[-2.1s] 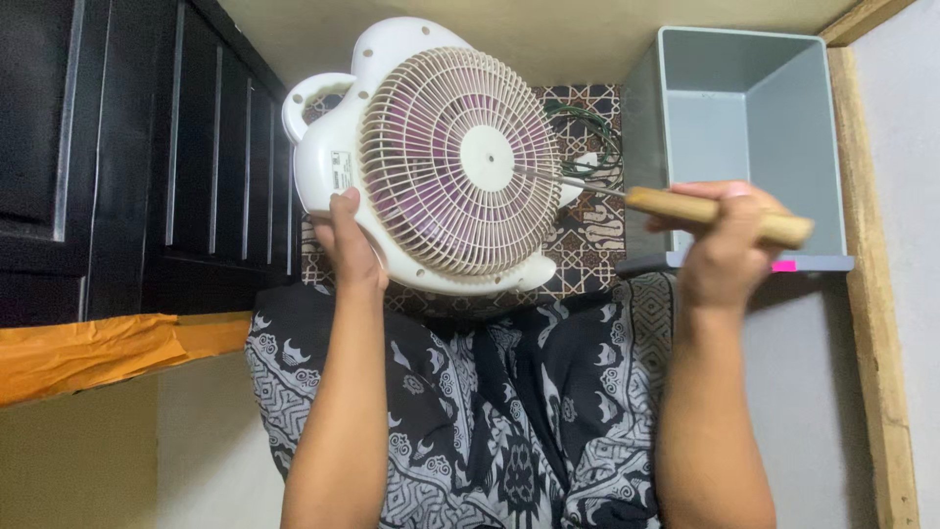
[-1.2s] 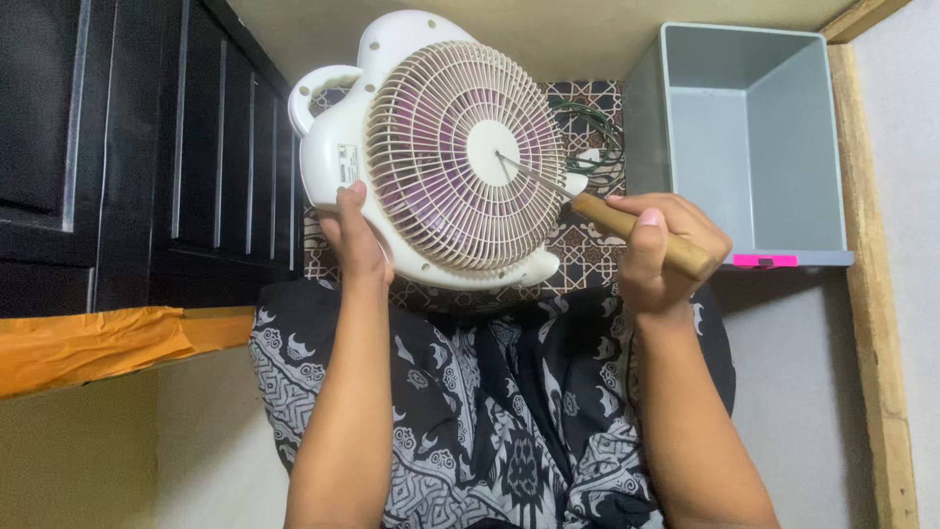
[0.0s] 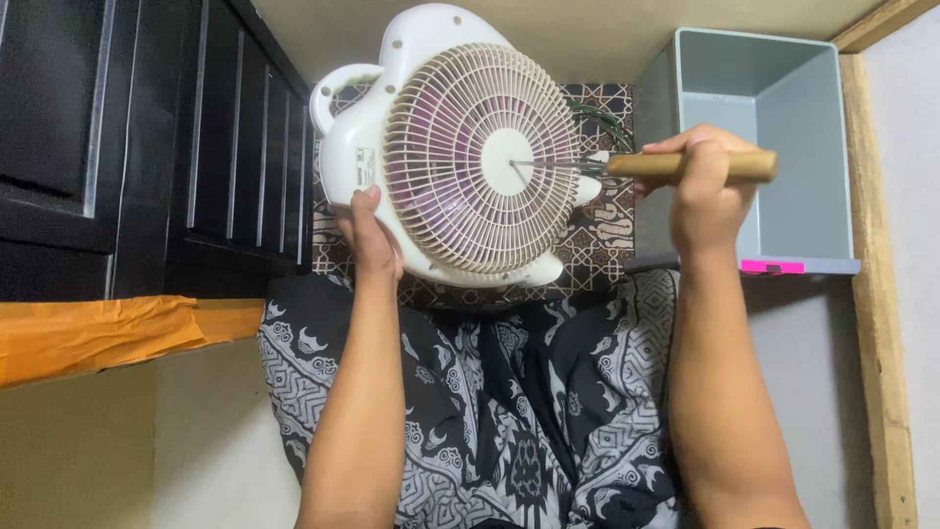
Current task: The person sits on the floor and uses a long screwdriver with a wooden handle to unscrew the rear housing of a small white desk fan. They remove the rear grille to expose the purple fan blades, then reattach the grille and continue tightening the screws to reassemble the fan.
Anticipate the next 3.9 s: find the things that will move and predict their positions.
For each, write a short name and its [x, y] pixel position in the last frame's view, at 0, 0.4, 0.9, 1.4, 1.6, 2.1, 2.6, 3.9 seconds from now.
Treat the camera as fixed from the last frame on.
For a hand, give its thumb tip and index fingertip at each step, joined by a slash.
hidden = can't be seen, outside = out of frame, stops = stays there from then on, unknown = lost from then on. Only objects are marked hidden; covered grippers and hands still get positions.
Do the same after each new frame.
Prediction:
white and purple desk fan: [455, 153] [466, 153] [466, 156] [467, 157] [472, 156] [471, 158] [484, 157] [396, 149]
long screwdriver with wooden handle: [639, 166] [666, 164] [666, 168] [669, 160] [675, 160] [678, 160] [710, 169] [627, 166]
left hand: [373, 182]/[360, 148] [384, 185]/[368, 146] [389, 191]/[378, 149] [386, 193]/[369, 150] [393, 197]/[381, 155] [393, 202]/[380, 160] [435, 213]/[383, 165] [385, 241]/[334, 189]
right hand: [699, 141]/[656, 163] [741, 136]/[815, 139] [735, 163]/[812, 148] [734, 145]/[824, 120] [741, 158]/[829, 117] [730, 154]/[833, 125] [792, 163]/[867, 155] [692, 164]/[754, 158]

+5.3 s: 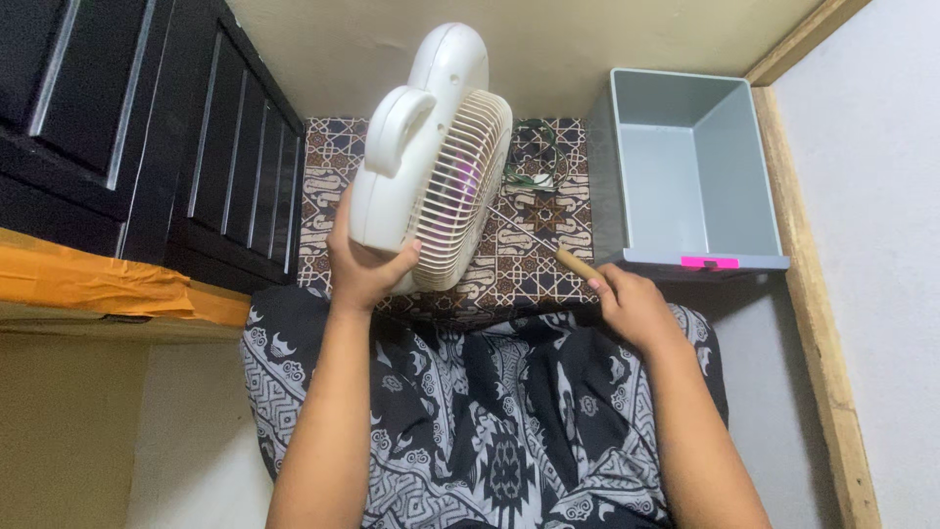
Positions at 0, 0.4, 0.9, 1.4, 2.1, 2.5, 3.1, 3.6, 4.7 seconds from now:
white and purple desk fan: [433, 169] [435, 169] [452, 170] [439, 167] [408, 158] [402, 153] [444, 171] [447, 196] [490, 219]
long screwdriver with wooden handle: [566, 259] [572, 247] [583, 247] [570, 251] [548, 244] [556, 232] [625, 218] [577, 213] [603, 226]
left hand: [419, 245]/[379, 179] [425, 244]/[382, 174] [442, 252]/[396, 178] [428, 246]/[383, 175] [392, 229]/[349, 170] [395, 230]/[348, 170] [440, 256]/[389, 186] [516, 286]/[433, 227] [499, 84]/[480, 74]
right hand: [591, 279]/[597, 276] [601, 272]/[612, 260] [610, 271]/[607, 247] [601, 276]/[599, 251] [577, 258]/[569, 250] [581, 249]/[581, 232] [627, 245]/[623, 235] [510, 269]/[547, 225] [522, 276]/[570, 247]

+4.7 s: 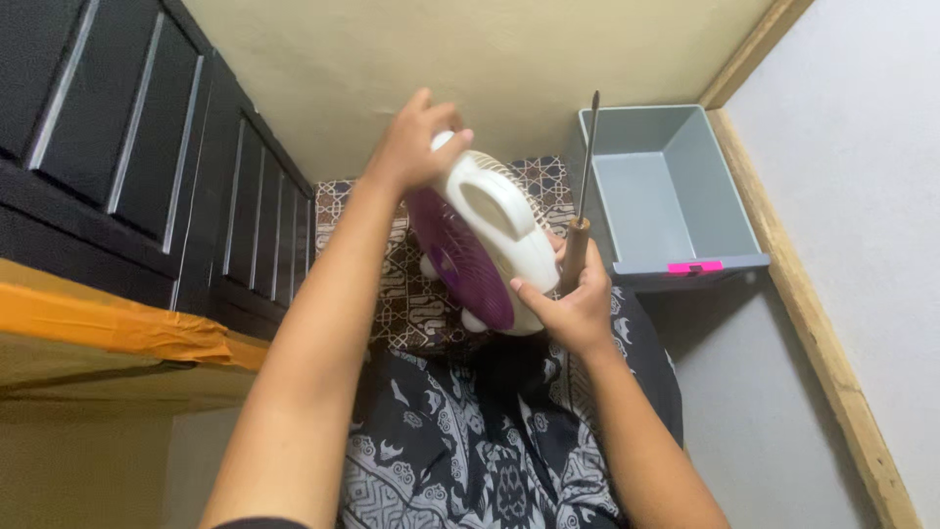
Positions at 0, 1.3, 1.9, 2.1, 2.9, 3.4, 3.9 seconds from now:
white and purple desk fan: [485, 238] [408, 176] [412, 162] [411, 163] [413, 184] stops
long screwdriver with wooden handle: [579, 232] [528, 244] [524, 237] [518, 241] [519, 271] [511, 280] [505, 282]
left hand: [479, 131]/[463, 126] [363, 170]/[313, 169] [376, 144]/[323, 146] [377, 146]/[324, 148] [397, 170]/[342, 160] stops
right hand: [517, 282]/[554, 253] [546, 258]/[539, 238] [541, 253]/[536, 236] [534, 254]/[530, 237] [535, 280]/[526, 276] [523, 298]/[517, 292] [509, 298]/[512, 280]

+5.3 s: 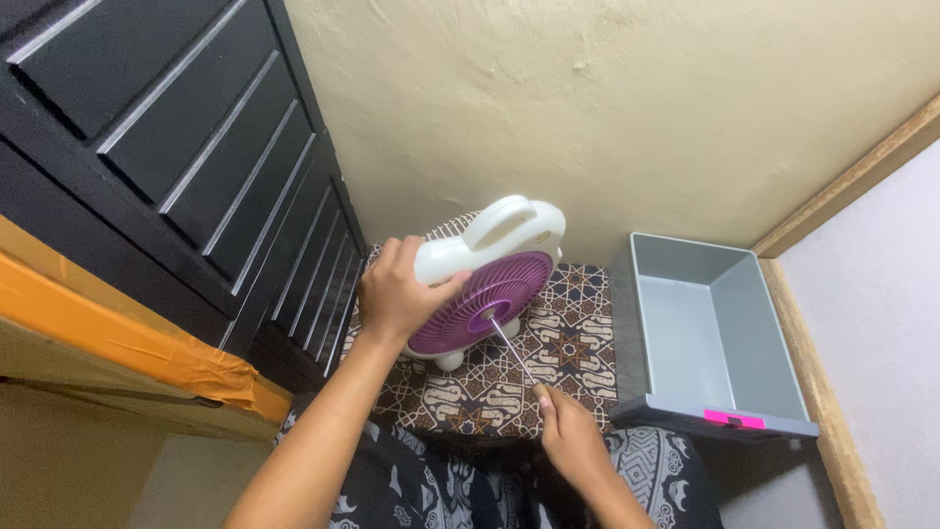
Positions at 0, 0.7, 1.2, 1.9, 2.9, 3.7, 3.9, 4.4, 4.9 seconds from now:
long screwdriver with wooden handle: [539, 388] [533, 385] [530, 394] [561, 392] [538, 343] [558, 338] [561, 331] [561, 378] [559, 373]
right hand: [545, 398]/[539, 388] [541, 383]/[531, 407] [533, 389]/[515, 401] [541, 398]/[559, 417] [521, 337]/[518, 330] [558, 348]/[559, 330] [560, 345]/[559, 325] [560, 384]/[557, 371] [558, 381]/[555, 366]

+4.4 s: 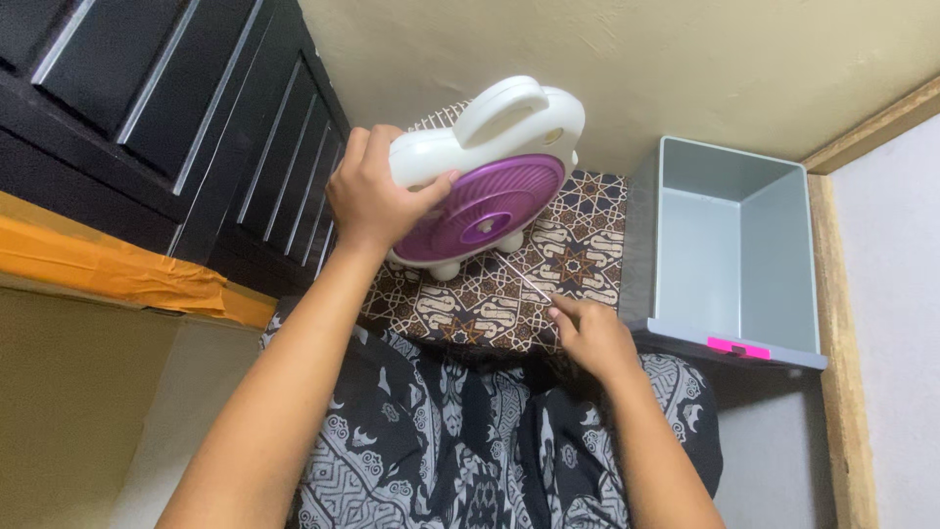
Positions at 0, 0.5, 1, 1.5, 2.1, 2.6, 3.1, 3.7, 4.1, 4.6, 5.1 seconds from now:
white and purple desk fan: [476, 184] [473, 185] [472, 186] [470, 207] [494, 250] [492, 254] [503, 254] [510, 227] [513, 249] [475, 231] [462, 220]
long screwdriver with wooden handle: [555, 304] [553, 300] [577, 287] [538, 304] [515, 348] [523, 336] [552, 323] [628, 308] [655, 264] [641, 256] [586, 293]
left hand: [454, 173]/[402, 144] [454, 174]/[400, 150] [452, 177]/[398, 148] [461, 228]/[410, 195] [486, 267]/[478, 235] [509, 176]/[517, 141] [557, 164]/[563, 138] [521, 184]/[500, 120] [529, 235]/[500, 184] [473, 176]/[443, 131] [452, 177]/[455, 116]
right hand: [552, 311]/[552, 295] [550, 308]/[549, 291] [563, 288]/[568, 289] [499, 301]/[512, 258] [452, 353]/[520, 283] [458, 336]/[505, 276] [488, 337]/[516, 278] [589, 288]/[618, 262] [638, 240]/[642, 231] [614, 267]/[640, 243] [584, 310]/[592, 281]

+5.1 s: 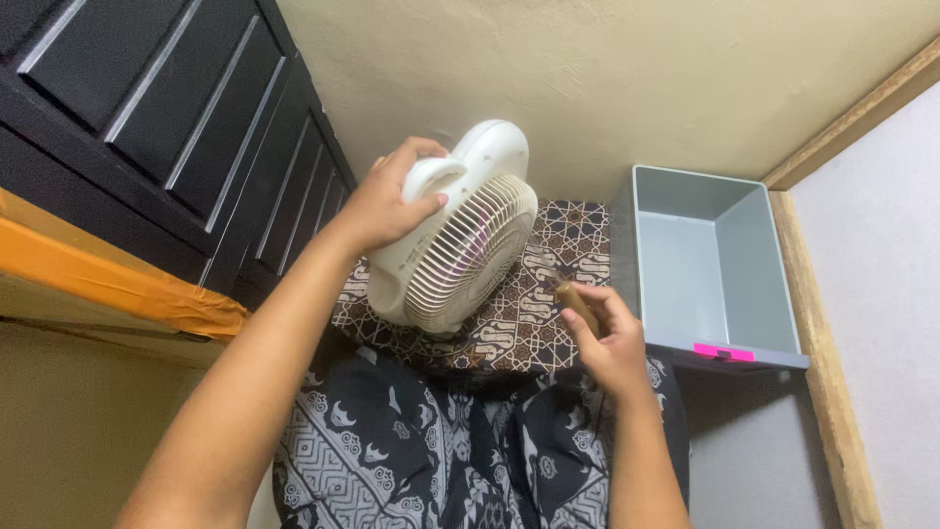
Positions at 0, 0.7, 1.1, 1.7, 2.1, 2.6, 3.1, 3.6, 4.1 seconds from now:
white and purple desk fan: [455, 235] [479, 243] [487, 243] [496, 227] [488, 214] [489, 186] [487, 181] [493, 190] [501, 205]
long screwdriver with wooden handle: [567, 294] [560, 293] [573, 314] [581, 324] [598, 301] [596, 284] [620, 237] [606, 235] [628, 238]
left hand: [445, 199]/[446, 151] [453, 202]/[471, 165] [465, 211]/[476, 203] [469, 214]/[483, 168] [469, 201]/[483, 175] [481, 196]/[474, 151] [486, 197]/[472, 144] [488, 190]/[477, 137] [490, 204]/[485, 146]
right hand: [566, 309]/[572, 284] [569, 313]/[572, 285] [586, 336]/[589, 309] [594, 352]/[597, 317] [609, 335]/[614, 287] [609, 314]/[610, 272] [643, 275]/[629, 227] [618, 269]/[610, 220] [640, 265]/[634, 224]

